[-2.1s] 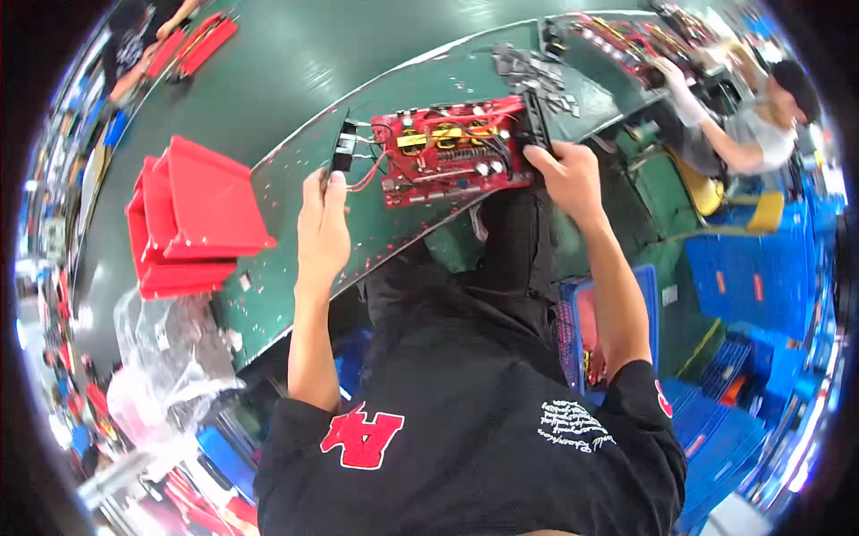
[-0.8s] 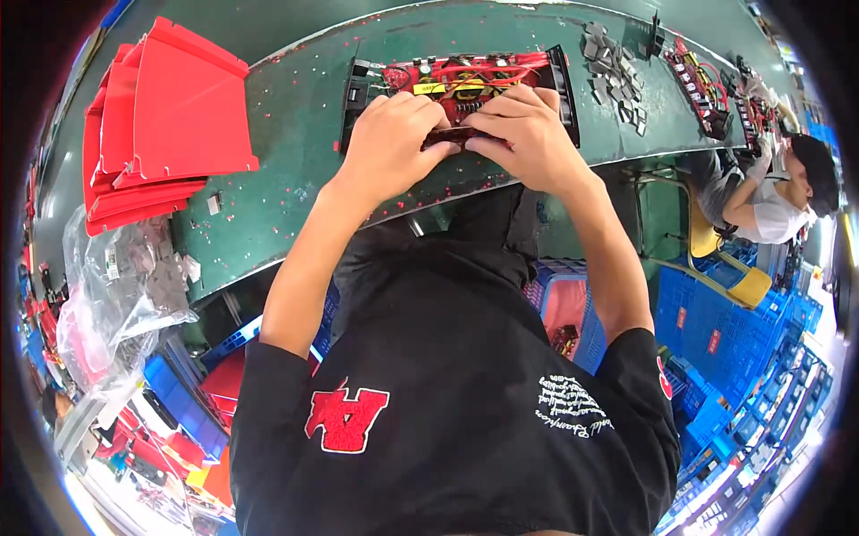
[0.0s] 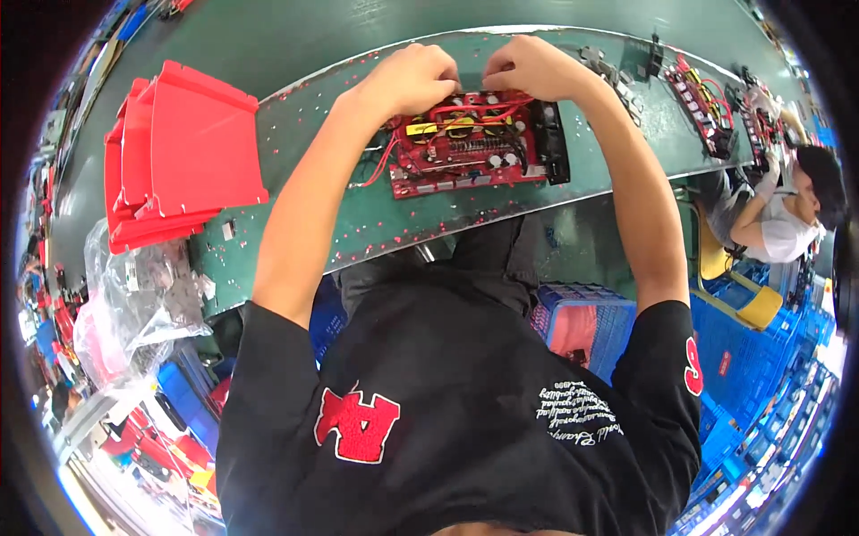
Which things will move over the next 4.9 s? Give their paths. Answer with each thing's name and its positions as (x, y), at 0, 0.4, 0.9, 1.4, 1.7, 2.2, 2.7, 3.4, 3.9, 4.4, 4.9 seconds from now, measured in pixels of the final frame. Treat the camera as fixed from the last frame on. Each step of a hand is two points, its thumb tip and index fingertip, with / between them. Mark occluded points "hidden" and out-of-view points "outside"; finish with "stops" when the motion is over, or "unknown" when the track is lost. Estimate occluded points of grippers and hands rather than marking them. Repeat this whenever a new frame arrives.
red circuit board with black end plates: (463, 142) (463, 142) (463, 142) (480, 132) (547, 144) (597, 140) (519, 154) (519, 155) (523, 161) (503, 155) (496, 153)
red metal housing: (204, 145) (204, 145) (204, 145) (285, 107) (316, 102) (343, 122) (361, 140) stops
left hand: (453, 85)/(447, 84) (355, 177)/(353, 175) (165, 270)/(156, 265) (357, 110)/(357, 98) (421, 105)/(416, 102) (398, 158)/(365, 158) (300, 91)/(386, 123) (414, 132)/(393, 116) (423, 128)/(401, 111) (418, 137)/(393, 119) (409, 140)/(390, 121)
right hand: (492, 84)/(493, 79) (480, 54)/(479, 48) (241, 267)/(252, 254) (540, 112)/(569, 125) (631, 148)/(627, 156) (699, 175)/(689, 169) (625, 155)/(617, 146) (603, 172)/(594, 173) (605, 170)/(596, 170) (587, 160)/(578, 163) (583, 163)/(577, 166)

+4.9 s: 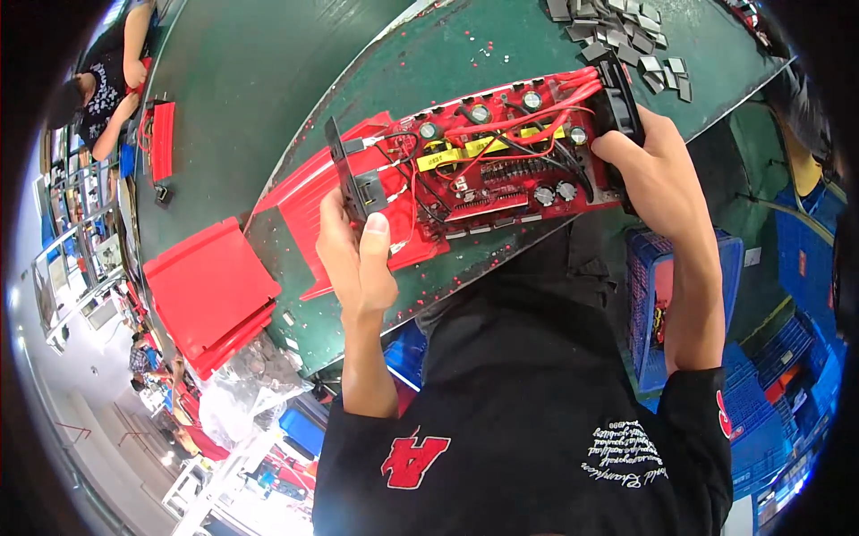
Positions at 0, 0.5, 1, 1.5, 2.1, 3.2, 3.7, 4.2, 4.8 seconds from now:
red circuit board with black end plates: (499, 158) (485, 157) (405, 194) (345, 235) (319, 252) outside outside outside (164, 10)
red metal housing: (349, 204) (348, 206) (370, 193) (341, 226) (349, 222) outside outside outside (175, 12)
left hand: (379, 213)/(362, 185) (309, 237)/(289, 232) (295, 243)/(300, 224) (386, 268)/(270, 199) (418, 245)/(317, 147) (352, 295)/(343, 298) (350, 296)/(343, 297) (353, 327)/(353, 333) (367, 331)/(360, 334)
right hand: (607, 140)/(603, 142) (594, 111)/(616, 117) (503, 125)/(533, 118) (492, 215)/(407, 83) (402, 203)/(398, 119) outside outside outside (226, 140)/(248, 149)

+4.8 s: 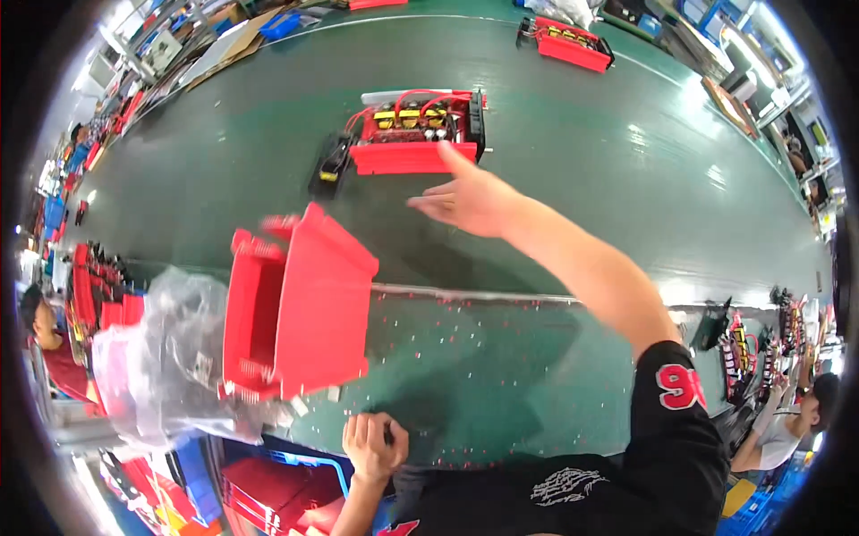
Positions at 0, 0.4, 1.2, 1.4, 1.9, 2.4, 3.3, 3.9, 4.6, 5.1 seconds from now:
red housing with circuit board inside: (416, 133) (407, 138) (742, 329) (773, 316) (757, 257) (754, 266) (754, 399) stops
red circuit board with looped red wires: (735, 355) (735, 355) (735, 355) (735, 355) (735, 355) (735, 355) (735, 355) (735, 340) (707, 338) (595, 361)
left hand: (394, 423)/(391, 423) (397, 419)/(394, 423) (371, 403)/(366, 406) (361, 395)/(356, 397) (342, 399)/(334, 403) (344, 398)/(328, 404) (395, 374)/(390, 370) (385, 367)/(373, 381) (514, 314)/(565, 325) (506, 343)/(492, 328)
right hand: (438, 161)/(424, 182) (414, 143)/(413, 146) (754, 361)/(740, 352) (783, 340)/(776, 332) (769, 271)/(764, 266) (773, 284)/(769, 286) (705, 386)/(702, 385) (744, 370)/(734, 385) (738, 385)/(725, 380) (649, 358)/(649, 366)

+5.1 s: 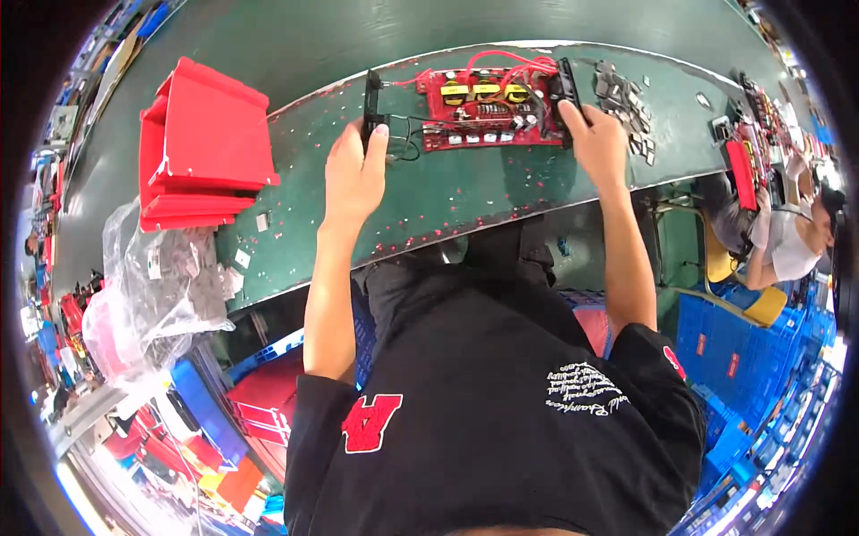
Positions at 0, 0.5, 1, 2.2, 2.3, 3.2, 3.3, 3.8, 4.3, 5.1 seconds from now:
red circuit board with looped red wires: (489, 107) (499, 105) (489, 104) (519, 117) (509, 113) (521, 116) stops
red metal housing: (217, 129) (217, 120) (265, 72) (292, 112) (286, 116) stops
small gray pad: hidden hidden hidden hidden hidden (644, 78) (641, 77) (613, 104) (564, 151) (522, 146)
small gray pad: hidden hidden hidden hidden hidden (593, 62) (593, 62) (543, 91) (449, 157) (494, 145)
left hand: (382, 127)/(374, 129) (242, 141)/(182, 144) (303, 91)/(274, 105) (311, 142)/(278, 131) (277, 152)/(253, 147) (581, 59)/(581, 59) (579, 58)/(578, 59) (592, 32)/(581, 20) (448, 161)/(454, 146) (490, 152)/(490, 145)
right hand: (568, 102)/(582, 119) (577, 92)/(587, 105) (553, 81)/(574, 101) (583, 107)/(594, 119) (577, 103)/(589, 119) (655, 112)/(656, 109) (645, 86)/(647, 83) (658, 75)/(658, 75) (577, 160)/(573, 148) (527, 156)/(528, 144)

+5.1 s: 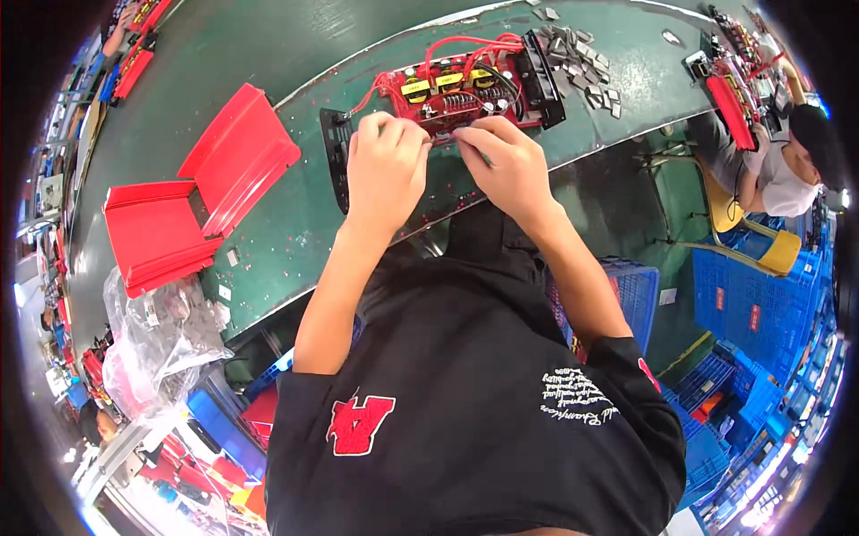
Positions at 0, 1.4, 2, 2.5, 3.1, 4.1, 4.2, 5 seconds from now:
red circuit board with looped red wires: (454, 96) (454, 96) (454, 96) (454, 96) (454, 96) (453, 96) (458, 96) (545, 10)
red metal housing: (239, 158) (239, 158) (239, 158) (239, 158) (239, 158) (239, 158) (239, 158) (320, 159)
small gray pad: hidden hidden (568, 18) (559, 110) (478, 128) hidden hidden hidden
small gray pad: hidden (536, 20) (535, 9) (504, 55) (443, 156) hidden hidden hidden
left hand: (427, 147)/(426, 140) (529, 11)/(540, 12) (528, 14)/(535, 11) outside (435, 159)/(434, 145) (457, 137)/(435, 115) (445, 131)/(421, 112) (366, 193)/(356, 170)
right hand: (468, 143)/(465, 130) (591, 43)/(592, 38) (570, 17)/(575, 15) (571, 111)/(569, 103) (486, 126)/(497, 118) (549, 104)/(568, 103) (537, 74)/(561, 77) (674, 33)/(660, 35)

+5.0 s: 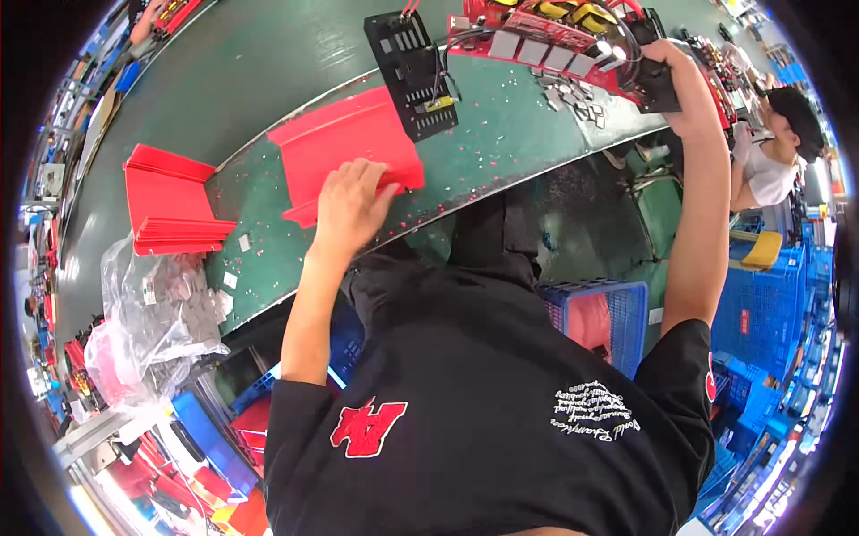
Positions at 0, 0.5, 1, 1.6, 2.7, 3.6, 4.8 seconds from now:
red circuit board with looped red wires: (548, 35) (496, 118) (492, 146) (490, 147) (468, 153) (375, 154) (368, 148)
red metal housing: (346, 154) (364, 159) (364, 159) (364, 159) (344, 172) (360, 178) (367, 160)
left hand: (390, 185)/(381, 163) (360, 165)/(362, 132) (375, 154)/(357, 142) (378, 155)/(358, 143) (288, 178)/(275, 177) (237, 178)/(252, 180) (407, 190)/(380, 85)
right hand: (647, 46)/(637, 49) (582, 132)/(578, 134) (560, 159)/(557, 165) (560, 156)/(559, 164) (540, 135)/(555, 149) (450, 156)/(474, 87) (434, 151)/(454, 86)

